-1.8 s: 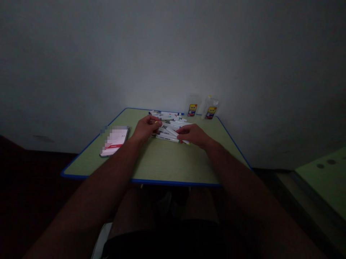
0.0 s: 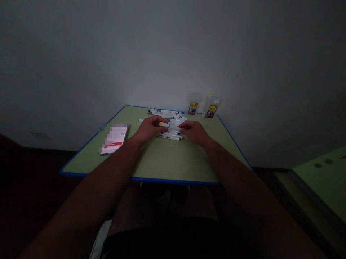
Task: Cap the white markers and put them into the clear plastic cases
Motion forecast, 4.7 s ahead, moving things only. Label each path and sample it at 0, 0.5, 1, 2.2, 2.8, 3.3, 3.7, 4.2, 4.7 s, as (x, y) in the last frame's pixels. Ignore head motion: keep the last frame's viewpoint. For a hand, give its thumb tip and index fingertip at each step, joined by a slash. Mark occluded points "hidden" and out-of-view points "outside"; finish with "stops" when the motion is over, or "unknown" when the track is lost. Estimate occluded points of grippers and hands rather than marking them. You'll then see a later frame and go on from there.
white marker with yellow end: (176, 128) (173, 126) (169, 121) (172, 123) stops
yellow marker cap: (164, 124) (159, 123) (155, 121) (159, 122) stops
left hand: (167, 131)/(166, 124) (165, 129)/(164, 123) (161, 124)/(160, 120) (166, 126)/(164, 121) (163, 124)/(164, 119) stops
right hand: (180, 131)/(178, 129) (178, 130)/(179, 125) (179, 125)/(181, 121) (185, 128)/(183, 124) (186, 124)/(185, 121) stops

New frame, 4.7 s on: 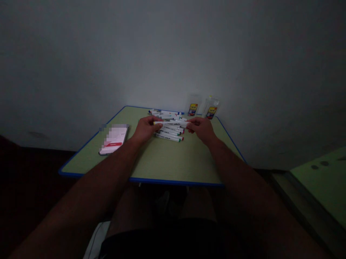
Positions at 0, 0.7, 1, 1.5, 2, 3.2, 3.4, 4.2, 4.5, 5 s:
white marker with yellow end: (172, 123) (168, 121) (166, 120) (161, 117) (159, 123) (174, 127) (175, 124) (177, 124) (177, 122) (177, 121)
yellow marker cap: (158, 123) (155, 120) (153, 118) (151, 111) (162, 108) hidden hidden hidden hidden hidden
left hand: (163, 125)/(162, 122) (166, 125)/(164, 120) (165, 124)/(162, 119) (162, 117)/(158, 117) (163, 118)/(161, 120) (169, 133)/(170, 126) (167, 131)/(168, 125) (168, 128)/(168, 122) (166, 127)/(166, 122) (163, 126)/(165, 121)
right hand: (186, 124)/(186, 123) (184, 125)/(183, 122) (183, 126)/(182, 122) (184, 126)/(183, 123) (184, 125)/(183, 123) (184, 122)/(185, 120) (188, 119)/(190, 117) (190, 127)/(189, 124) (191, 122)/(190, 120) (191, 117)/(192, 117)

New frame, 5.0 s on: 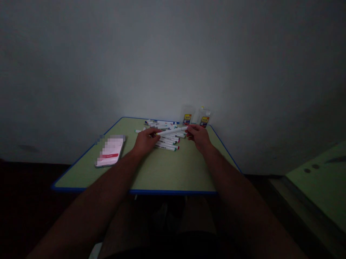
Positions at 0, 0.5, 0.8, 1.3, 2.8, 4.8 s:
white marker with yellow end: (172, 131) (178, 126) (196, 115) (217, 104) hidden hidden
left hand: (159, 136)/(161, 131) (159, 136)/(160, 130) (158, 136)/(159, 131) (157, 135)/(158, 132) (158, 135)/(159, 134) (146, 131)/(149, 129)
right hand: (186, 127)/(187, 127) (192, 120)/(193, 121) (210, 110)/(211, 111) (231, 101)/(233, 100) unknown

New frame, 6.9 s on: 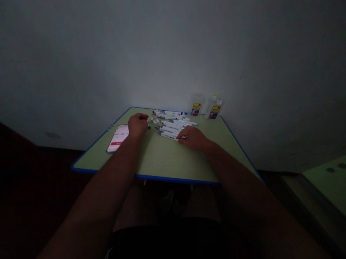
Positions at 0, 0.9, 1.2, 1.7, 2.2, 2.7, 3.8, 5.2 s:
white marker with green end: (171, 137) (173, 138) (174, 134) (178, 130) (179, 128) (181, 126) (184, 127) (184, 128)
green marker cap: (149, 127) hidden hidden hidden hidden (156, 121) (160, 122) hidden
left hand: (144, 122)/(148, 117) (146, 126)/(150, 121) (146, 127)/(151, 121) (147, 129)/(150, 126) (147, 131)/(149, 126) (157, 124)/(157, 120) (162, 125)/(161, 122) (163, 127)/(163, 122)
right hand: (180, 140)/(176, 139) (180, 142)/(177, 138) (182, 138)/(178, 135) (183, 134)/(180, 132) (184, 134)/(181, 131) (184, 132)/(183, 129) (184, 129)/(184, 123) (183, 128)/(184, 127)

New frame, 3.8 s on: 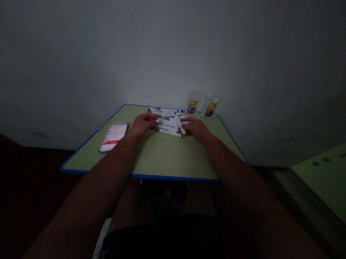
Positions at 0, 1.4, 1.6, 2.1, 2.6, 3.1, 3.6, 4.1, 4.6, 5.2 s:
right hand: (181, 127)/(180, 121) (179, 126)/(180, 124) (179, 127)/(180, 125) (178, 127)/(179, 125) (178, 128)/(179, 126) (178, 127)/(180, 124) (177, 129)/(180, 124) (178, 128)/(178, 126) (177, 130)/(177, 128) (178, 131)/(176, 129)

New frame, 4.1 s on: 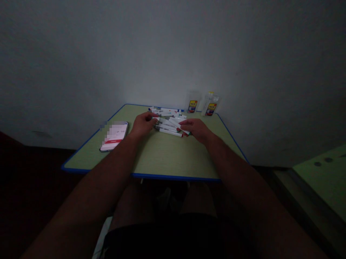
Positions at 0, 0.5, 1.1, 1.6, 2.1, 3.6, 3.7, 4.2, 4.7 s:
green marker cap: (156, 119) (157, 120) (160, 123) (161, 123) (165, 124) (159, 120) (160, 121) stops
left hand: (157, 120)/(158, 117) (158, 122)/(159, 118) (161, 124)/(163, 122) (162, 125)/(163, 122) (166, 127)/(165, 122) (160, 123)/(161, 122) (161, 123)/(161, 122) stops
right hand: (178, 128)/(179, 125) (177, 129)/(177, 127) (178, 130)/(177, 128) (178, 130)/(177, 128) (181, 129)/(179, 128) (179, 125)/(177, 118) (181, 125)/(179, 119) stops

